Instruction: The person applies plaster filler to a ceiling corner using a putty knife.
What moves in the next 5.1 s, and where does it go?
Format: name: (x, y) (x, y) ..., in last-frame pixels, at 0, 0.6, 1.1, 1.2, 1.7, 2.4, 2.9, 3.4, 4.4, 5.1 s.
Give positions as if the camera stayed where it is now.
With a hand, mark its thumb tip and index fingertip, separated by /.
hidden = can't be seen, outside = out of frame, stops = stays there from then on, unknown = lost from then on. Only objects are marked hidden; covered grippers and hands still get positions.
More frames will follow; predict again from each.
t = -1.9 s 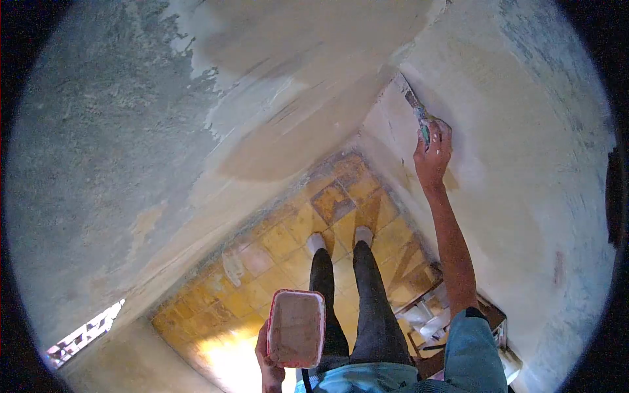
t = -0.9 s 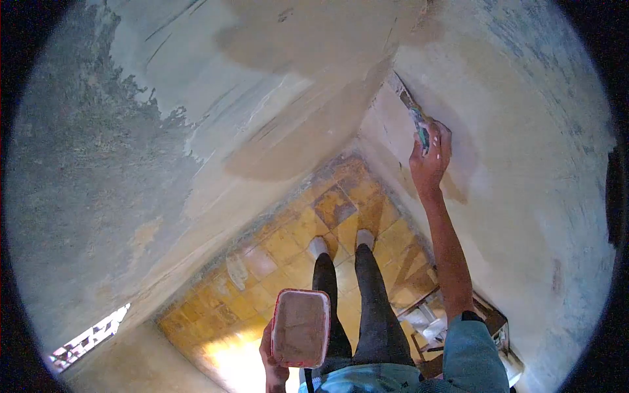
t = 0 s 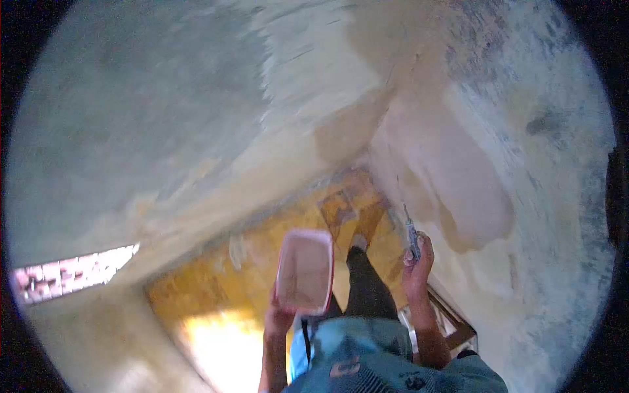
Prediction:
putty knife with green and black handle: (409, 222) (427, 367) outside (399, 387) outside (401, 373) (425, 298) (433, 230) (311, 172) (273, 159)
red plastic tub of filler: (305, 272) (334, 291) (342, 304) (349, 308) (367, 295) (378, 282) (370, 255) (282, 254) (200, 283) (199, 289)
left hand: (276, 298)/(284, 277) (302, 358)/(296, 274) (314, 378)/(289, 274) (318, 387)/(288, 269) (338, 380)/(304, 256) (358, 370)/(318, 248) (350, 327)/(317, 226) (272, 298)/(271, 269) (177, 308)/(190, 287) (177, 303)/(183, 294)
right hand: (421, 238)/(417, 234) (488, 391)/(491, 358) outside/(463, 387) outside/(461, 376) outside/(476, 387) (430, 387)/(451, 353) (475, 310)/(470, 264) (455, 259)/(441, 242) (293, 190)/(316, 181) (252, 179)/(275, 167)

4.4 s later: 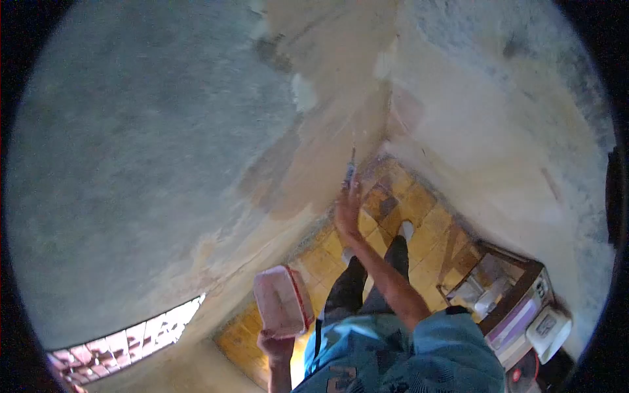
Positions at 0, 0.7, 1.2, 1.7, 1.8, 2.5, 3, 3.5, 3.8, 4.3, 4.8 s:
putty knife with green and black handle: (352, 165) (315, 165) (334, 150) (344, 155) (348, 143) (348, 144) (318, 195) (292, 221) (342, 165) (302, 210) (339, 149)
red plastic tub of filler: (282, 302) (278, 313) (279, 312) (269, 309) (268, 312) (260, 315) (255, 312) (252, 310) (256, 308) stops
left hand: (266, 332)/(272, 309) (260, 332)/(262, 323) (258, 336)/(267, 321) (265, 330)/(258, 316) (252, 333)/(257, 321) (257, 335)/(252, 324) (237, 334)/(242, 322) (248, 330)/(243, 317) (239, 328)/(244, 314) (235, 324)/(243, 310) (246, 323)/(242, 310)
right hand: (342, 186)/(359, 171) (302, 189)/(319, 171) (324, 172)/(340, 156) (332, 180)/(346, 165) (336, 168)/(350, 153) (343, 167)/(354, 151) (314, 220)/(325, 202) (293, 244)/(301, 226) (336, 189)/(346, 173) (301, 237)/(310, 216) (333, 175)/(346, 157)

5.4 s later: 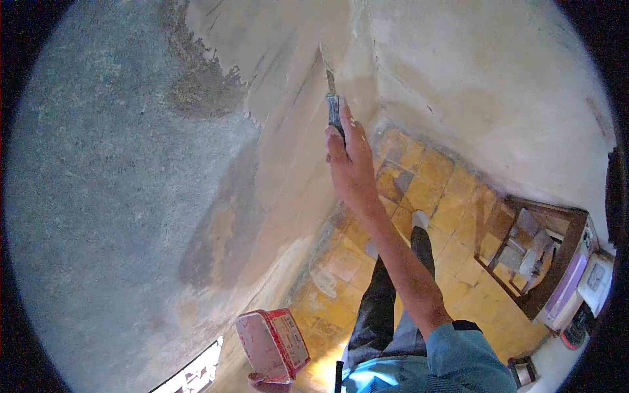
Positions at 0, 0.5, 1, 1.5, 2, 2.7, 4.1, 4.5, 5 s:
putty knife with green and black handle: (332, 92) (326, 152) (290, 226) (330, 119) (303, 209) (290, 237) outside hidden (495, 219)
red plastic tub of filler: (272, 346) (271, 345) (273, 345) (272, 346) (269, 347) (266, 350) (322, 372) outside (286, 369)
left hand: (252, 375)/(261, 351) (250, 374)/(261, 353) (250, 375)/(261, 351) (249, 374)/(259, 352) (250, 373)/(254, 356) (245, 381)/(256, 354) outside/(286, 347) outside/(241, 368) outside/(253, 359)
right hand: (332, 134)/(346, 102) (331, 195)/(342, 161) (302, 264)/(304, 230) (327, 155)/(341, 129) (302, 243)/(312, 216) (298, 273)/(303, 245) outside unknown

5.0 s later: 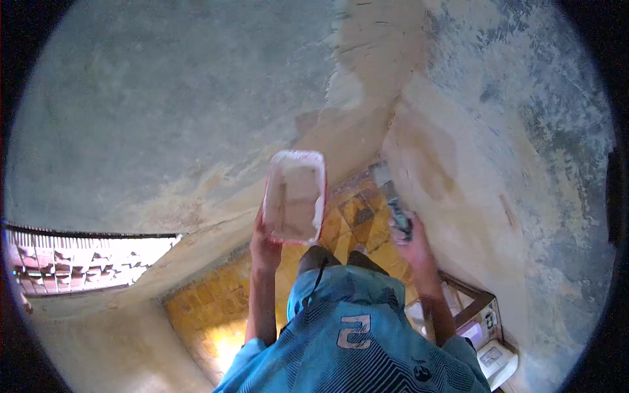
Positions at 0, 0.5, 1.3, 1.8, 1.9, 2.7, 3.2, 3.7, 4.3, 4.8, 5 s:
putty knife with green and black handle: (392, 199) (377, 138) (326, 144) (383, 121) (386, 113) (322, 159) (306, 160) (324, 153) (287, 214) (347, 228) (372, 228)
red plastic tub of filler: (295, 197) (265, 233) (226, 241) (222, 249) (216, 256) (208, 259) (216, 252) (221, 249) (236, 237) (298, 207) (305, 204)
left hand: (264, 226)/(270, 200) (242, 251)/(250, 239) (197, 256)/(209, 255) (194, 260)/(199, 264) (186, 271)/(189, 276) (175, 277)/(189, 270) (183, 269)/(199, 261) (190, 261)/(203, 249) (212, 254)/(221, 243) (268, 231)/(278, 198) (276, 230)/(287, 191)
right hand: (408, 211)/(396, 217) (369, 148)/(378, 142) (314, 160)/(325, 153) (372, 129)/(382, 126) (375, 125)/(384, 123) (311, 173)/(324, 166) (297, 178)/(309, 168) (314, 170)/(328, 159) (297, 229)/(294, 220) (384, 260)/(366, 229) (410, 262)/(387, 233)

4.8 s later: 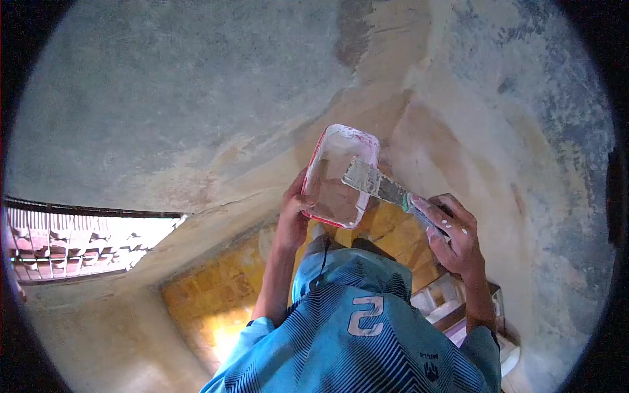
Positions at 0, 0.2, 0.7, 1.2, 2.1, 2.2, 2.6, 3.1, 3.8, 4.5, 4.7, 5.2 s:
putty knife with green and black handle: (399, 196) (424, 197) (465, 170) hidden hidden hidden (381, 188) (390, 164) (411, 170) (432, 151) (406, 142) (371, 138)
red plastic tub of filler: (340, 176) (352, 172) (362, 161) (356, 157) (369, 198) (372, 198) (368, 204) (364, 182) (367, 170) (302, 203) (287, 208) (260, 204)
left hand: (309, 200)/(315, 168) (323, 197)/(328, 159) (351, 190)/(331, 151) (367, 178)/(341, 152) (361, 178)/(349, 164) (363, 180)/(350, 164) (367, 189)/(348, 171) (358, 191)/(339, 169) (363, 193)/(336, 153) (287, 223)/(288, 207) (269, 233)/(275, 214) (233, 225)/(247, 210)
right hand: (433, 231)/(420, 197) (455, 233)/(441, 200) (502, 197)/(491, 165) (377, 185)/(376, 178) (371, 198)/(366, 177) (374, 193)/(369, 173) (366, 182)/(370, 163) (376, 141)/(391, 145) (420, 143)/(412, 156) (460, 168)/(437, 160) (422, 165)/(411, 149) (372, 154)/(376, 142)

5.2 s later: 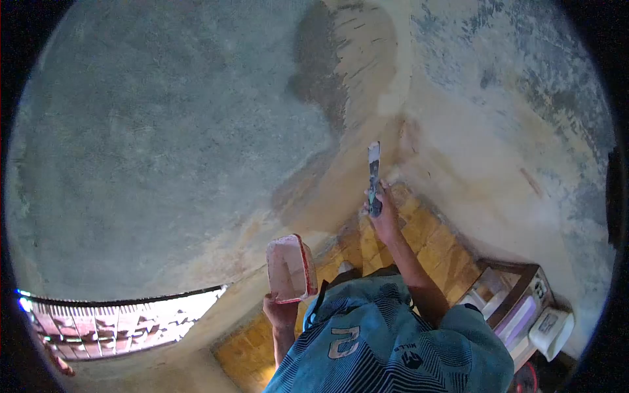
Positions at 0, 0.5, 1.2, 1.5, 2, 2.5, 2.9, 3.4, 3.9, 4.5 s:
putty knife with green and black handle: (374, 179) (340, 166) (338, 160) (318, 196) (319, 192) (323, 190) (317, 189) (323, 184) (332, 174) (329, 178)
red plastic tub of filler: (290, 268) (264, 275) (261, 277) (259, 277) (261, 277) (263, 274) stops
left hand: (271, 292)/(280, 275) (241, 292)/(253, 278) (237, 292)/(251, 280) (236, 292)/(249, 277) (236, 289)/(252, 276) (239, 290)/(254, 273) stops
right hand: (378, 195)/(379, 180) (330, 184)/(344, 170) (326, 179)/(342, 167) (310, 207)/(324, 195) (311, 207)/(325, 195) (314, 207)/(329, 193) (308, 210)/(324, 196) (315, 201)/(330, 186) (324, 192)/(336, 176) (322, 196)/(335, 181)

